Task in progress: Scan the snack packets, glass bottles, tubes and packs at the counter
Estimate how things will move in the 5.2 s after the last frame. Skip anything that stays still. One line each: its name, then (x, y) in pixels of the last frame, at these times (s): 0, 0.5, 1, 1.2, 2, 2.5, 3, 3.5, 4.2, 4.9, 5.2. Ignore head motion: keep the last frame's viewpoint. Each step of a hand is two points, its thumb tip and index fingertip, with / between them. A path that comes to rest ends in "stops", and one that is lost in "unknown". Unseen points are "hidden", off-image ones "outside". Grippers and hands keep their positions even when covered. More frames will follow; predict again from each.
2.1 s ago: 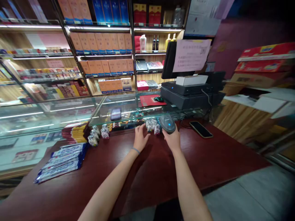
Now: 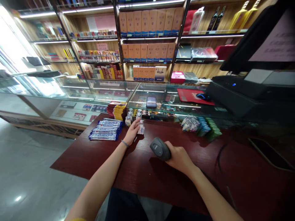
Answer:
gray handheld barcode scanner: (160, 149) (162, 147) (165, 144) (166, 144) (169, 142) (199, 129) (219, 129) (217, 129) (164, 143) (161, 150) (163, 148)
small glass bottle with pink label: (141, 128) (136, 124) (138, 123) stops
small glass bottle with yellow label: (186, 126) (186, 126) (186, 126) (186, 126) (186, 126) (187, 126) (187, 125) (184, 126) (139, 129) (139, 130) (124, 122)
left hand: (141, 125)/(141, 119) (138, 127)/(136, 120) (138, 127)/(139, 119) (137, 126)/(139, 118) (136, 126)/(138, 117) (158, 130)/(159, 121) (187, 132)/(189, 119) (188, 131)/(188, 123) (138, 127)/(137, 119) (137, 127)/(136, 119) (128, 124)/(124, 119)
right hand: (166, 156)/(164, 147) (167, 154)/(165, 144) (169, 151)/(168, 143) (170, 151)/(170, 142) (171, 149)/(172, 141) (194, 136)/(201, 129) (211, 134)/(219, 130) (209, 135)/(216, 130) (169, 152)/(168, 141) (166, 157)/(163, 147) (168, 154)/(166, 145)

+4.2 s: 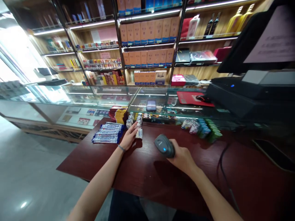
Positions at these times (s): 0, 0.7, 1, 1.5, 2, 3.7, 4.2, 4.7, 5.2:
gray handheld barcode scanner: (164, 145) (160, 152) (163, 150) (164, 148) (165, 146) hidden hidden (214, 131) (164, 149)
small glass bottle with yellow label: (139, 132) (139, 132) (125, 125) (127, 127) stops
small glass bottle with pink label: (193, 128) (193, 128) (193, 128) (193, 128) (193, 128) (196, 127) (186, 131) (170, 132) (139, 132)
left hand: (138, 130)/(138, 122) (138, 130)/(137, 122) (129, 127)/(125, 122) (130, 131)/(127, 126) (132, 129)/(127, 120) (196, 131)/(198, 128) (184, 133)/(187, 128) (171, 134)/(169, 126) (137, 132)/(136, 123)
right hand: (169, 154)/(168, 143) (166, 159)/(163, 149) (168, 156)/(165, 147) (168, 155)/(167, 146) (169, 153)/(169, 145) unknown

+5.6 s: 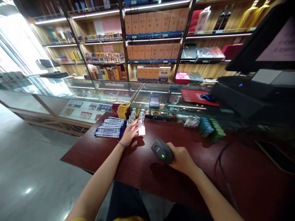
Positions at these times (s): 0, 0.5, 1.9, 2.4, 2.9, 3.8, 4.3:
gray handheld barcode scanner: (162, 151) (167, 146) (168, 144) (179, 138) (221, 129) (224, 130) (178, 138)
small glass bottle with yellow label: (189, 122) (189, 122) (189, 122) (189, 122) (189, 122) (181, 122) (156, 129)
left hand: (140, 127)/(139, 119) (142, 131)/(141, 125) (141, 130)/(141, 120) (146, 131)/(144, 122) (186, 130)/(189, 119) (185, 124)/(184, 118) (156, 127)/(155, 119)
right hand: (169, 158)/(165, 149) (171, 152)/(170, 143) (172, 151)/(172, 143) (179, 144)/(182, 137) (215, 136)/(223, 130) (216, 136)/(224, 130) (180, 147)/(182, 136)

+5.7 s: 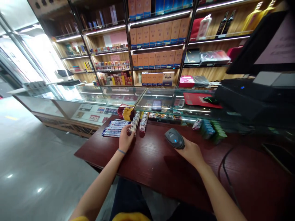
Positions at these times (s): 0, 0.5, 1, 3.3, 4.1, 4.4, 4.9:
gray handheld barcode scanner: (175, 138) (176, 136) (176, 136) (206, 130) (171, 146) (172, 145) (176, 141)
small glass bottle with pink label: (197, 125) (197, 125) (197, 125) hidden hidden (155, 132) (150, 129)
right hand: (177, 145)/(175, 139) (177, 144)/(178, 136) (177, 143)/(179, 136) (202, 137)/(206, 132) (176, 153)/(175, 146) (176, 152)/(175, 144) (178, 148)/(179, 141)

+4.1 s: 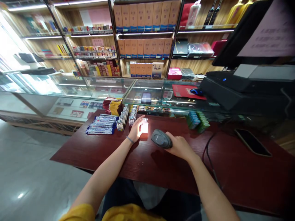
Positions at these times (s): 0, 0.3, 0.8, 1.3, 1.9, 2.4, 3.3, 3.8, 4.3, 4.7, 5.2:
gray handheld barcode scanner: (161, 139) (162, 138) (166, 134) (165, 134) (166, 133) (174, 128) (234, 126) (197, 130) (168, 133) (162, 138) (166, 134)
small glass bottle with pink label: hidden (145, 126) (139, 123) (130, 125) (131, 124) (131, 125) stops
slim blue gum pack: (193, 125) (193, 125) (193, 125) (193, 125) (193, 125) (193, 125) (197, 121) (180, 118) (148, 121) (147, 121) (144, 117)
right hand: (165, 146)/(164, 139) (166, 145)/(165, 136) (168, 141)/(168, 133) (168, 141)/(167, 134) (168, 141)/(168, 134) (175, 135)/(178, 126) (222, 129)/(225, 129) unknown

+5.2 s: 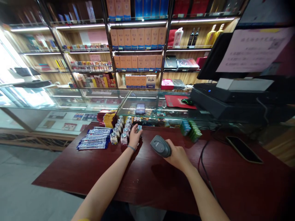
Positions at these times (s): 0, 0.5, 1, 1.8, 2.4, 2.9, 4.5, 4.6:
gray handheld barcode scanner: (160, 146) (166, 144) (169, 144) (178, 136) (218, 133) hidden (161, 147) (162, 145)
slim blue gum pack: (139, 129) (139, 122) (138, 120) (141, 120) (145, 120) (145, 120) hidden hidden
slim blue gum pack: (186, 130) (186, 130) (186, 130) (186, 130) (186, 130) (187, 128) (143, 131) (142, 131)
left hand: (142, 129)/(138, 124) (142, 124)/(139, 120) (141, 121)/(138, 118) (147, 122)/(140, 116) (187, 134)/(186, 125) (188, 132)/(189, 129) (141, 128)/(140, 124) (141, 128)/(140, 124)
right hand: (164, 153)/(164, 145) (168, 150)/(168, 143) (172, 151)/(171, 142) (177, 143)/(182, 137) (209, 138)/(215, 137) unknown

